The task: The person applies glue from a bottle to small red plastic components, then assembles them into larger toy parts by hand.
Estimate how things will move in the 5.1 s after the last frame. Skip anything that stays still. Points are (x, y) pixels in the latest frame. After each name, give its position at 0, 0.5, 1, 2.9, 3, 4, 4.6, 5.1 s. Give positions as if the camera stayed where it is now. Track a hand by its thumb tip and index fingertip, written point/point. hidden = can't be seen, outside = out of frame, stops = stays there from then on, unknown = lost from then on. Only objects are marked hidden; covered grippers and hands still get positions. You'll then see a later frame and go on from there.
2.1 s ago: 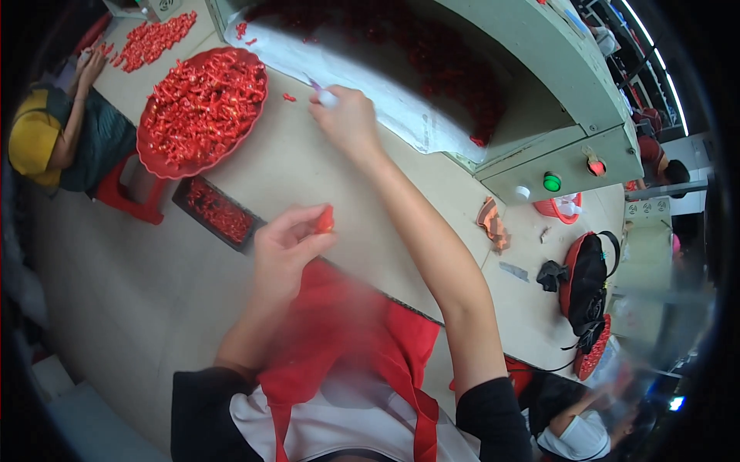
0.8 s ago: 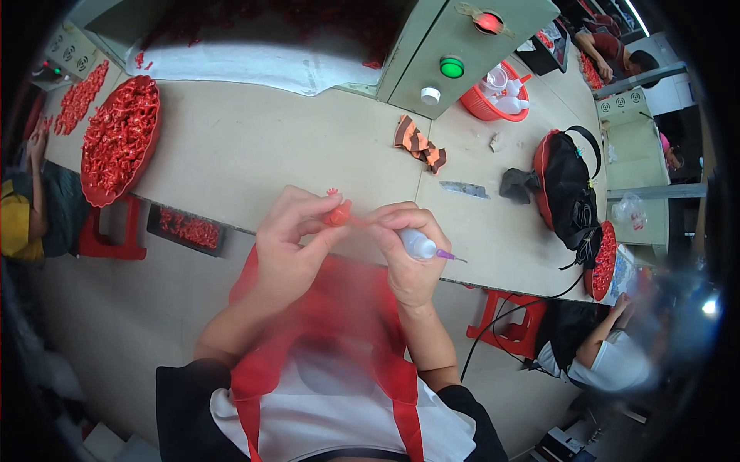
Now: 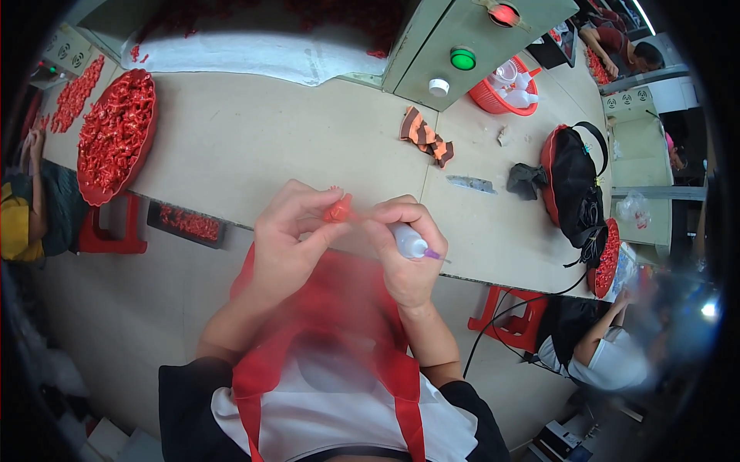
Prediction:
glue bottle with purple nozzle: (410, 243) (410, 228) (408, 223) (414, 206) (400, 216) (445, 168) (446, 173) (446, 174)
orange and brown striped cloth: (425, 136) (425, 136) (425, 136) (346, 162) (330, 172) (426, 134) (415, 133) (415, 132)
left hand: (341, 225)/(340, 193) (342, 224)/(341, 194) (346, 227)/(345, 197) (308, 196)/(340, 193) (308, 196)/(338, 192) (308, 207)/(349, 207) (308, 194)/(349, 194) (338, 221)/(348, 196)
right hand: (371, 222)/(381, 214) (368, 219)/(374, 208) (368, 217)/(372, 208) (383, 191)/(383, 182) (370, 204)/(371, 189) (421, 161)/(435, 146) (427, 159)/(437, 155) (426, 160)/(435, 154)

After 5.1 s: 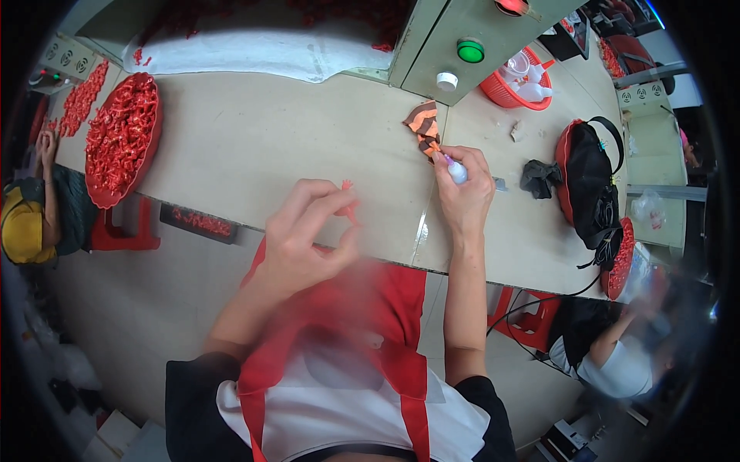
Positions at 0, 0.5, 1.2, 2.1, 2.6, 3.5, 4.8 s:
glue bottle with purple nozzle: (457, 172) (457, 172) (456, 173) (455, 172) (454, 172) (453, 169) (399, 139)
red plastic toy figure: (348, 203) (343, 201) (343, 201) (331, 195) (312, 174) (307, 165) (394, 218)
orange and brown striped cloth: (424, 128) (424, 128) (424, 128) (424, 128) (424, 128) (424, 125) (416, 115)
left hand: (344, 222)/(353, 197) (340, 222)/(347, 193) (340, 221)/(348, 190) (318, 202)/(331, 179) (282, 169)/(319, 160) (275, 157)/(310, 154) (381, 207)/(399, 212)

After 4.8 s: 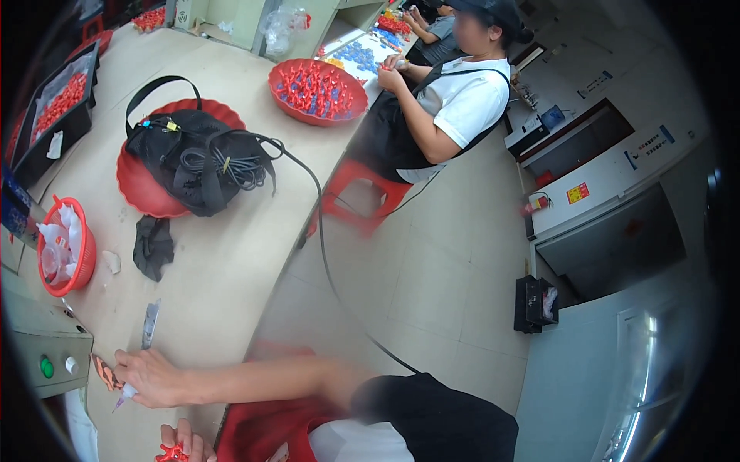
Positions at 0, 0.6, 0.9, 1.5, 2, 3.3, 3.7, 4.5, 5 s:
glue bottle with purple nozzle: (126, 393) (129, 384) (129, 385) (129, 381) (132, 382) (137, 372) (133, 371) (147, 348) (144, 356)
left hand: outside/(169, 446) outside/(176, 444) outside/(176, 451) outside/(171, 453) outside/(170, 452) outside/(154, 448) outside/(158, 454) unknown
right hand: (138, 394)/(128, 380) (139, 387)/(131, 375) (138, 386)/(130, 375) (139, 384)/(130, 373) (140, 385)/(131, 374) (139, 377)/(134, 369) (137, 375)/(131, 367) (139, 361)/(134, 352) (137, 363)/(133, 357)

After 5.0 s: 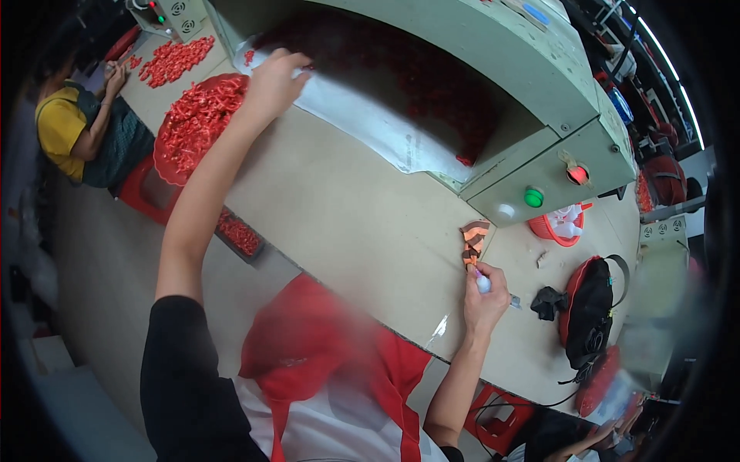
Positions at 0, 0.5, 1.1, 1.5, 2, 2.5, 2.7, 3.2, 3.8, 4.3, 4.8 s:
glue bottle with purple nozzle: (482, 283) (504, 292) (442, 388) (433, 383) (433, 379) (434, 374) (435, 371) (415, 343) (409, 337) (425, 312) (447, 120)
red plastic toy figure: hidden (375, 119) (413, 304) (409, 306) (407, 304) (406, 301) (406, 299) (386, 275) (380, 271) (375, 256) (330, 237)
left hand: (305, 79)/(303, 65) (372, 112)/(379, 101) (402, 304)/(418, 287) (399, 305)/(413, 291) (397, 302)/(411, 287) unknown
right hand: (474, 270)/(480, 268) (487, 282)/(503, 271) (431, 381)/(459, 364) (422, 372)/(443, 363) (421, 366)/(441, 356) (421, 362)/(439, 351) (422, 359)/(438, 348) (401, 334)/(419, 318) (393, 327)/(414, 312) (414, 306)/(425, 287) (440, 134)/(448, 129)

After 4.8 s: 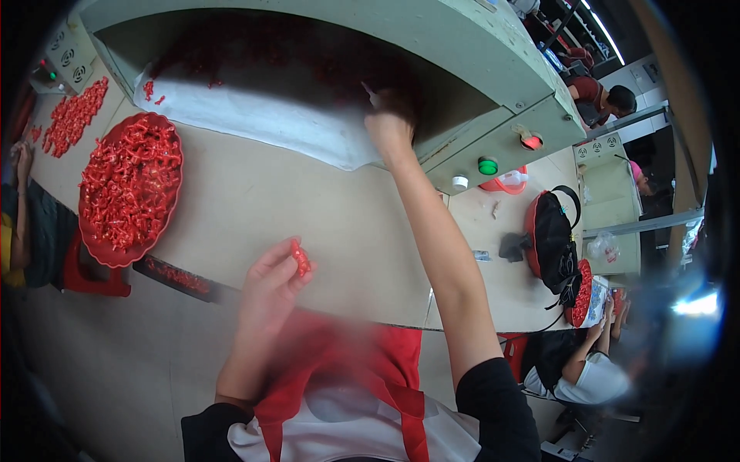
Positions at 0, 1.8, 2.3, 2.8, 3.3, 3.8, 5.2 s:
glue bottle with purple nozzle: (375, 99) (418, 305) (425, 304) (433, 308) (446, 305) (447, 291) (432, 279)
red plastic toy figure: (301, 259) (369, 274) (373, 283) (384, 289) (394, 301) (394, 299) (368, 291)
left hand: (289, 260)/(296, 239) (363, 282)/(366, 265) (364, 291)/(370, 278) (375, 294)/(383, 288) (384, 306)/(392, 295) (390, 307)/(392, 286) (363, 294)/(375, 273)
right hand: (371, 116)/(377, 108) (385, 292)/(389, 279) (392, 297)/(392, 286) (402, 302)/(402, 293) (416, 308)/(412, 302) (418, 296)/(413, 294) (414, 295)/(410, 291)

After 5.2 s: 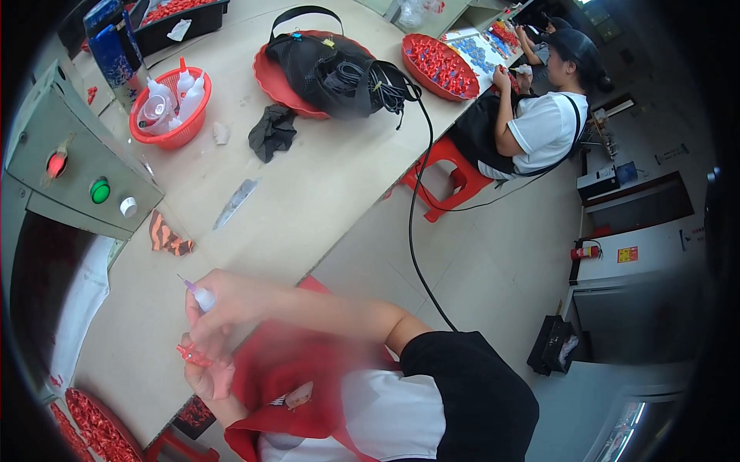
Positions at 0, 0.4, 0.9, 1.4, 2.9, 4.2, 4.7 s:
glue bottle with purple nozzle: (203, 298) (202, 299) (221, 297) (222, 304) (229, 377) (230, 369) (159, 333)
red plastic toy figure: (193, 355) (192, 354) (194, 351) (192, 357) (176, 355) (179, 349) (141, 379)
left hand: (188, 365)/(185, 335) (185, 367)/(187, 334) (187, 363)/(190, 336) (186, 366)/(185, 341) (190, 363)/(167, 349) (194, 357)/(171, 343) (154, 381)/(134, 374)
right hand: (196, 337)/(202, 328) (192, 340)/(198, 332) (210, 324)/(214, 318) (210, 330)/(214, 321) (226, 376)/(202, 368) (226, 371)/(204, 359) (162, 345)/(150, 321)

